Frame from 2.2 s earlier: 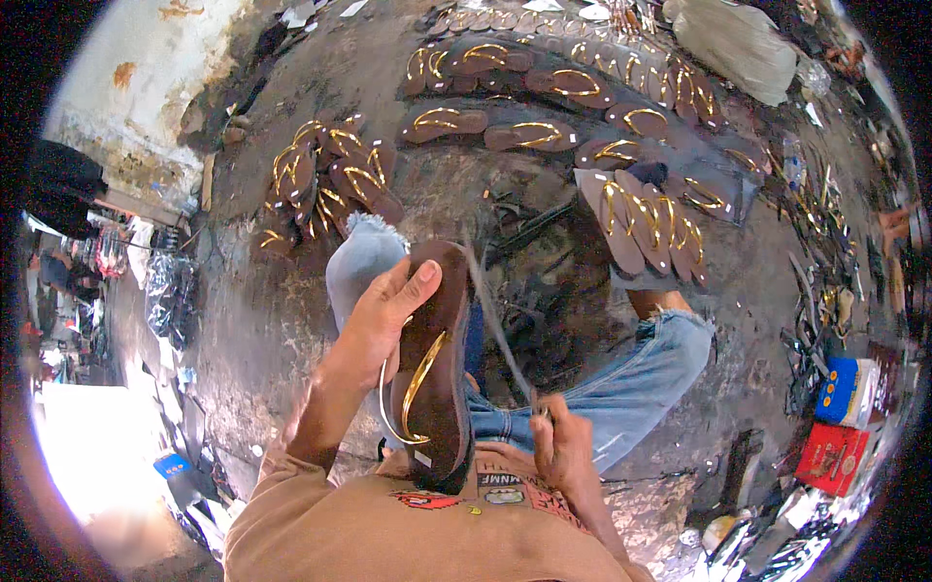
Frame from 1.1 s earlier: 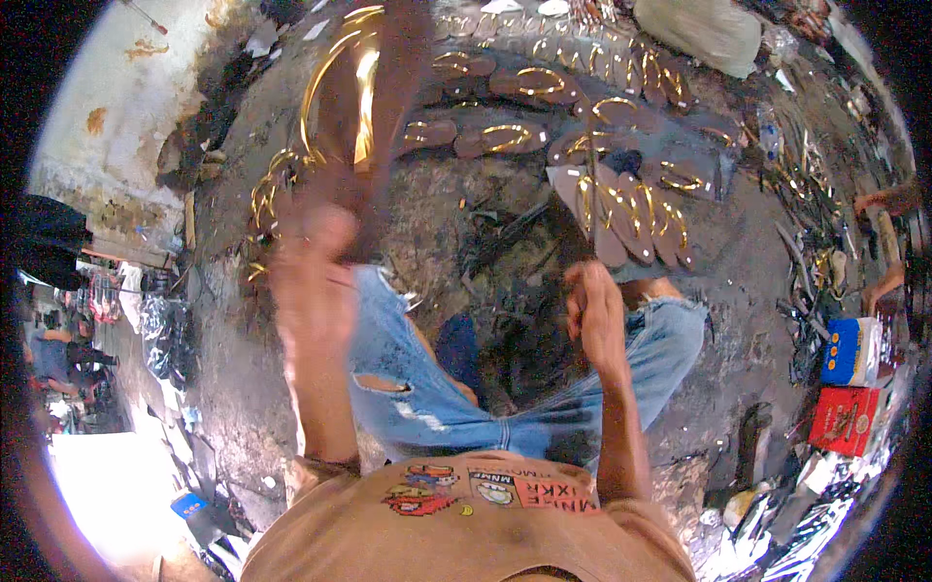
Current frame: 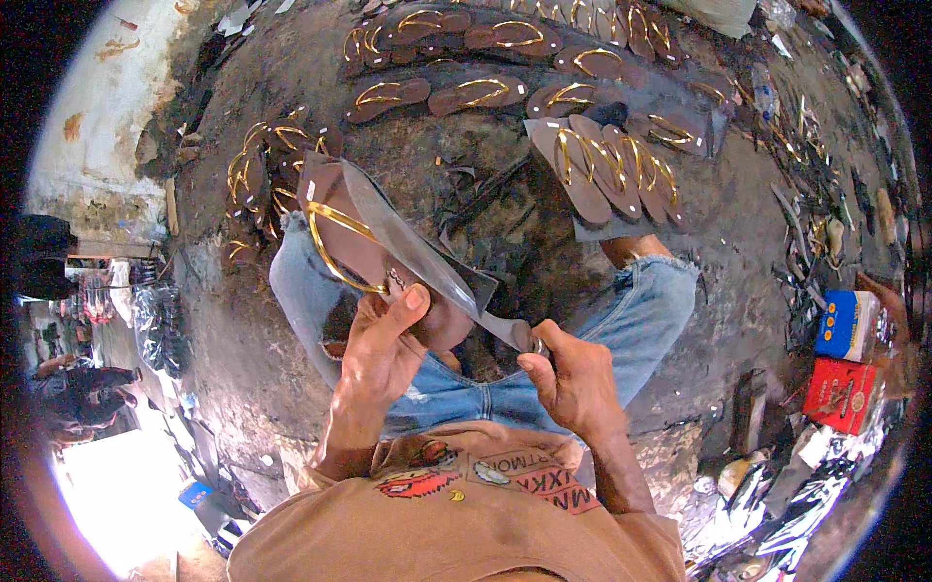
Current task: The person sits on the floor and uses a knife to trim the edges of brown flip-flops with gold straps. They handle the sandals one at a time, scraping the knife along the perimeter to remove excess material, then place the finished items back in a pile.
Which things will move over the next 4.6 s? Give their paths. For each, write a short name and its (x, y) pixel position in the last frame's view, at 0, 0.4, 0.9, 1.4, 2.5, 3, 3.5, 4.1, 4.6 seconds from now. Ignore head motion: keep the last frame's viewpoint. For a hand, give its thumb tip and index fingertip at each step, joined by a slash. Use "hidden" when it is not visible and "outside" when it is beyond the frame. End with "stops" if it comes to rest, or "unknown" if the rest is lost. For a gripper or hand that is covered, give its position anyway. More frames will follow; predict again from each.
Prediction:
long curved knife: (451, 288) (420, 283) (438, 286) (484, 108) (357, 265) (529, 129) (502, 296) (420, 274) (768, 277)
brown flip-flop with gold straps: (382, 255) (379, 265) (389, 273) (435, 288) (413, 372) (371, 235) (412, 267) (404, 299) (216, 152)
left hand: (413, 296)/(422, 268) (419, 323)/(423, 295) (400, 327)/(406, 307) (443, 344)/(435, 314) (400, 309)/(402, 293) (378, 255)/(408, 213) (411, 279)/(428, 256) (427, 321)/(425, 307) (363, 156)/(392, 146)
right hand: (514, 360)/(538, 344) (488, 345)/(500, 340) (469, 334)/(484, 325) (467, 198)/(467, 201) (443, 288)/(447, 261) (527, 261)/(538, 203) (557, 394)/(562, 386) (500, 322)/(501, 319) (728, 313)/(696, 307)

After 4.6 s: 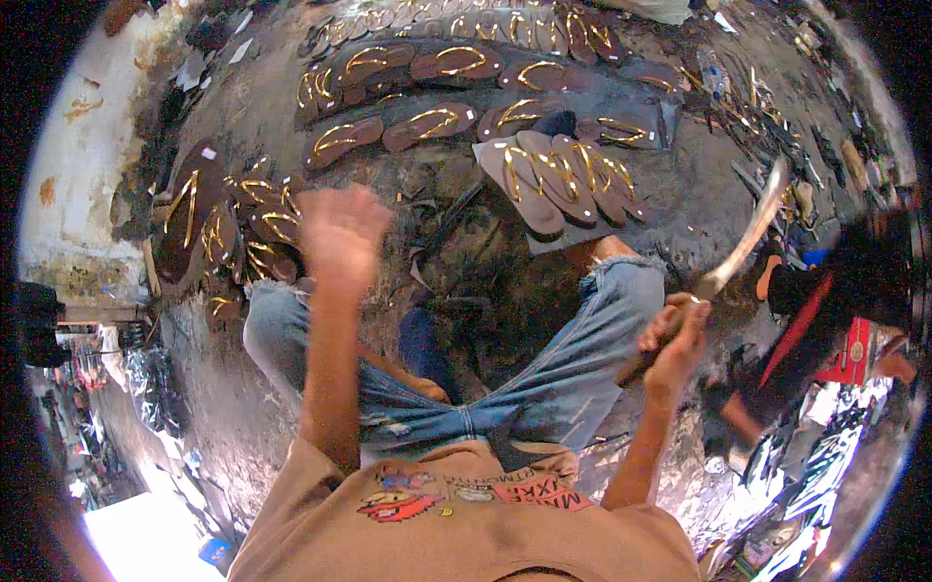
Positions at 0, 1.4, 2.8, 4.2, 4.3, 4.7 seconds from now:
long curved knife: (735, 259) (485, 269) hidden (423, 362) (391, 324) (370, 299)
brown flip-flop with gold straps: (189, 211) (223, 239) stops
brown flip-flop with gold straps: (521, 189) (398, 214) (409, 219) (330, 416) (332, 412) (349, 385)
brown flip-flop with gold straps: (558, 178) (435, 189) (451, 196) (470, 197) stops
grey rubber sheet with attached flip-flops: (599, 179) (491, 154) (499, 163) (513, 153) stops
left hand: (325, 205)/(352, 190) (407, 212)/(419, 222) (427, 219)/(438, 230) (348, 344)/(350, 329) (359, 344)/(357, 329) (384, 342)/(378, 325)
right hand: (699, 302)/(667, 301) (485, 287)/(499, 292) (449, 215)/(459, 211) (485, 420)/(496, 411) (460, 382)/(475, 374) (402, 304)/(410, 307)

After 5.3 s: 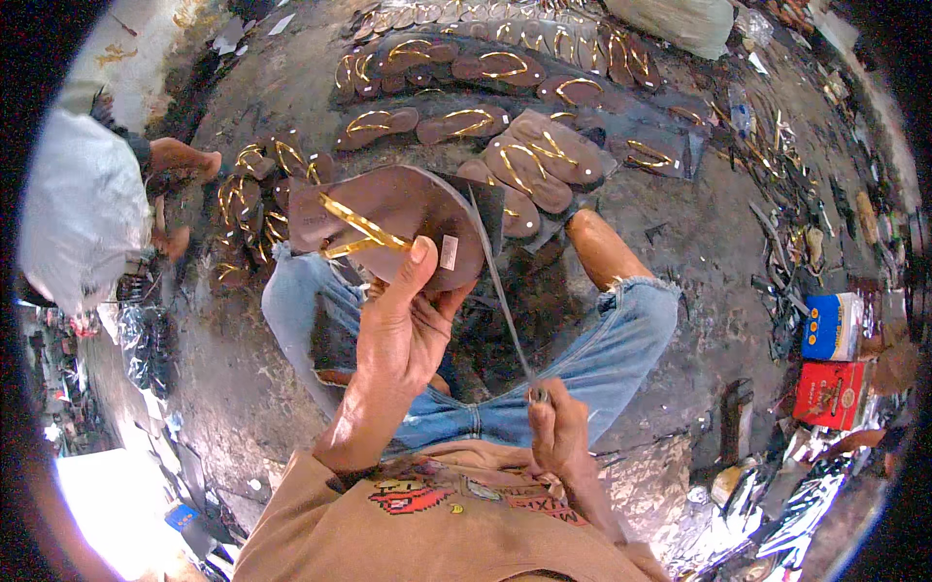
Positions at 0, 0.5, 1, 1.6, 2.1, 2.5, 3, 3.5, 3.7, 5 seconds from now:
long curved knife: (505, 308) (459, 275) (394, 248) (448, 177) (467, 326) (455, 208) (448, 346) (447, 146) (495, 161) (344, 288)
brown flip-flop with gold straps: (386, 230) (408, 287) (372, 288) (385, 296) (378, 271) (375, 296) (375, 305) (397, 304) (419, 337) (379, 364)
left hand: (408, 244)/(418, 230) (453, 342)/(449, 313) (410, 338)/(407, 306) (417, 355)/(413, 324) (406, 312)/(408, 289) (417, 338)/(405, 314) (396, 347)/(399, 334) (425, 366)/(407, 340) (411, 326)/(394, 300) (389, 310)/(396, 293)
right hand: (537, 402)/(533, 396) (515, 357)/(529, 354) (463, 314)/(467, 307) (465, 265)/(456, 270) (511, 395)/(514, 396) (438, 312)/(443, 311) (503, 413)/(507, 406) (442, 220)/(434, 233) (432, 266)/(442, 262) (424, 297)/(437, 242)

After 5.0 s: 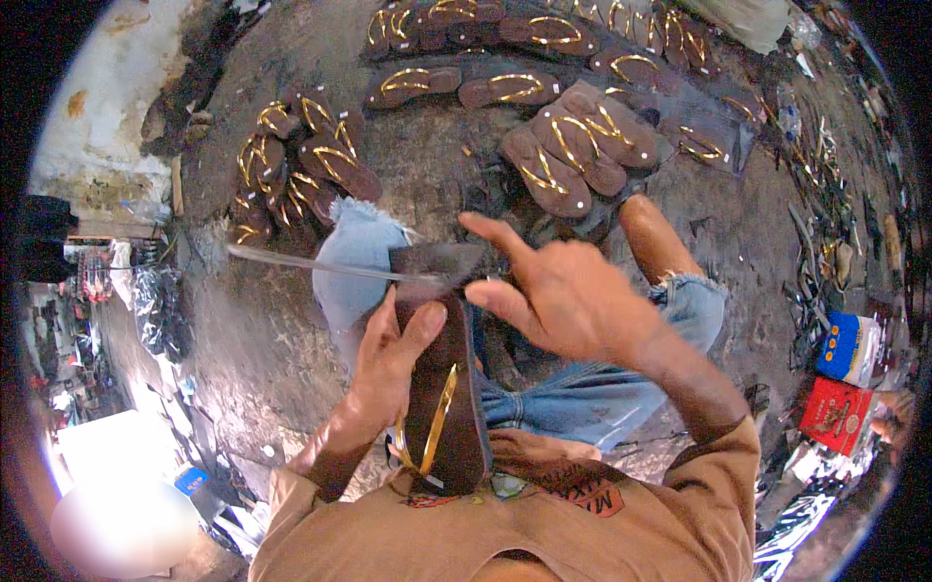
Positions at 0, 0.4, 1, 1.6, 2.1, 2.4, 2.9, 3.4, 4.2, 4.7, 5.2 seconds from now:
long curved knife: (386, 275) (423, 278) (571, 67) (517, 279) (792, 299) (742, 273) (559, 259) (540, 233) (466, 170) (593, 71) (494, 320)
brown flip-flop with gold straps: (441, 386) (452, 377) (432, 232) (448, 266) (286, 156) (306, 190) stops
brown flip-flop with gold straps: (545, 173) (545, 173) (545, 173) (545, 173) (545, 173) (542, 170) (471, 186) (476, 179) (479, 200) (497, 258) (407, 399)
grey rubber sheet with attached flip-flops: (596, 137) (596, 137) (596, 137) (596, 137) (596, 137) (592, 138) (543, 163) (544, 155) (563, 175) (548, 182) (534, 189)
left hand: (441, 306)/(444, 280) (468, 321)/(472, 296) (466, 252)/(474, 228) (474, 297)/(470, 260) (399, 155)/(417, 146) (570, 183)/(545, 203) (485, 189)/(484, 210) (488, 191)/(486, 209) (472, 211)/(472, 222) (473, 318)/(453, 285) (378, 266)/(415, 263)
right hand: (482, 293)/(494, 226) (544, 308)/(540, 243) (583, 273)/(610, 205) (585, 364)/(588, 357) (756, 327)/(726, 321) (720, 311)/(689, 309) (558, 278)/(565, 288) (533, 244)/(550, 256) (481, 206)/(494, 200) (514, 154)/(515, 166) (543, 399)/(549, 391)

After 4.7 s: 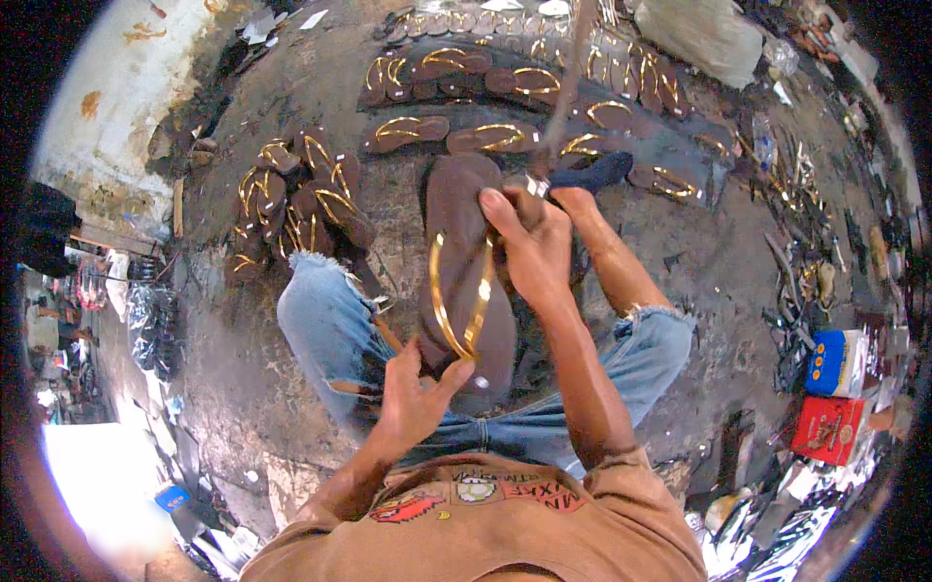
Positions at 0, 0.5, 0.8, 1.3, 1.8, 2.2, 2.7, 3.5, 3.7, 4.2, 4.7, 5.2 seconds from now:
long curved knife: (556, 124) (470, 349) (470, 335) (379, 272) (623, 240) (514, 353) (472, 316) (536, 188) (512, 184) (472, 383) (372, 282) (520, 220)
brown flip-flop with gold straps: (466, 284) (389, 392) (401, 393) (406, 377) (373, 227) (412, 260) (412, 301) (449, 334) (431, 354) (412, 413) (417, 400) (508, 168)
left hand: (449, 342)/(432, 314) (367, 288)/(399, 290) (396, 301)/(402, 290) (406, 299)/(411, 293) (390, 234)/(395, 216) (428, 259)/(442, 245) (454, 343)/(452, 318) (449, 353)/(432, 321) (404, 272)/(415, 267) (395, 340)/(407, 329) (409, 333)/(419, 324) (436, 224)/(472, 208)
right hand: (486, 199)/(489, 209) (515, 422)/(521, 416) (516, 392)/(530, 387) (447, 274)/(458, 285) (611, 288)/(590, 286) (539, 433)/(538, 430) (532, 386)/(547, 386) (477, 274)/(478, 277) (527, 312)/(525, 289) (523, 448)/(532, 441) (465, 305)/(457, 292) (527, 295)/(524, 284)

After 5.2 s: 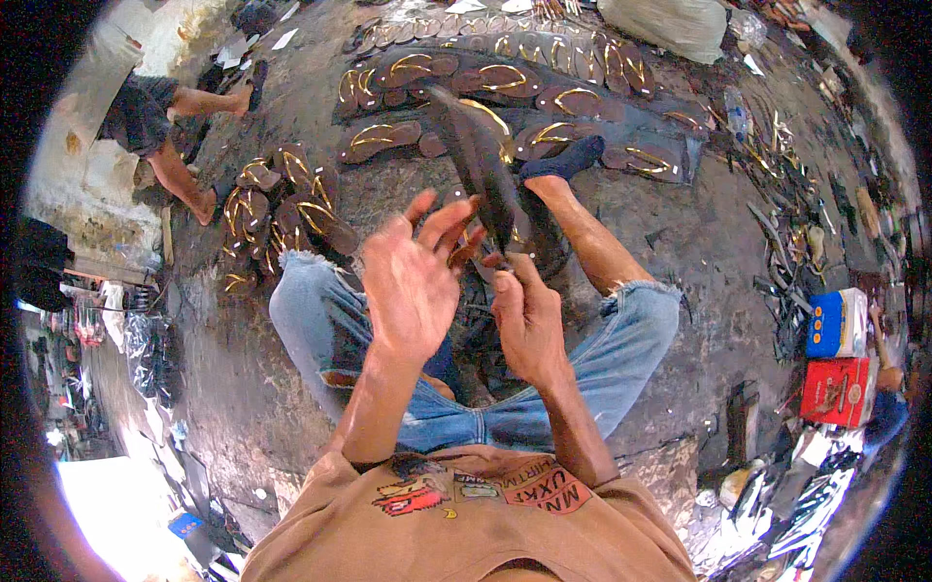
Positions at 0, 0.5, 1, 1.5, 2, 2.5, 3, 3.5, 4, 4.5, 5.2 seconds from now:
long curved knife: (488, 204) (744, 297) (656, 173) (632, 138) (582, 86) (721, 219) (715, 285) (773, 309) (684, 303) (509, 349) (444, 316)
brown flip-flop with gold straps: (478, 160) (606, 163) (606, 163) (601, 164) (561, 101) (414, 194) (435, 265) (466, 259) (401, 261) (398, 280) (400, 322)
grey rubber offcut: hidden hidden hidden hidden hidden (572, 197) (581, 320) (656, 317) hidden hidden hidden
left hand: (403, 213)/(438, 196) (471, 188)/(458, 182) (461, 206)/(458, 200) (494, 181)/(484, 172) (539, 198)/(527, 167) (444, 215)/(449, 184) (461, 288)/(449, 251) (496, 291)/(485, 257) (390, 266)/(403, 244) (403, 293)/(409, 269) (416, 353)/(416, 328)
right hand: (502, 275)/(499, 267) (727, 314)/(705, 300) (643, 196)/(646, 188) (636, 173)/(633, 163) (586, 137)/(592, 141) (608, 244)/(608, 238) (610, 341)/(616, 348) (692, 319)/(691, 334) (654, 356)/(639, 345) (539, 420)/(545, 414) (508, 358)/(517, 356)

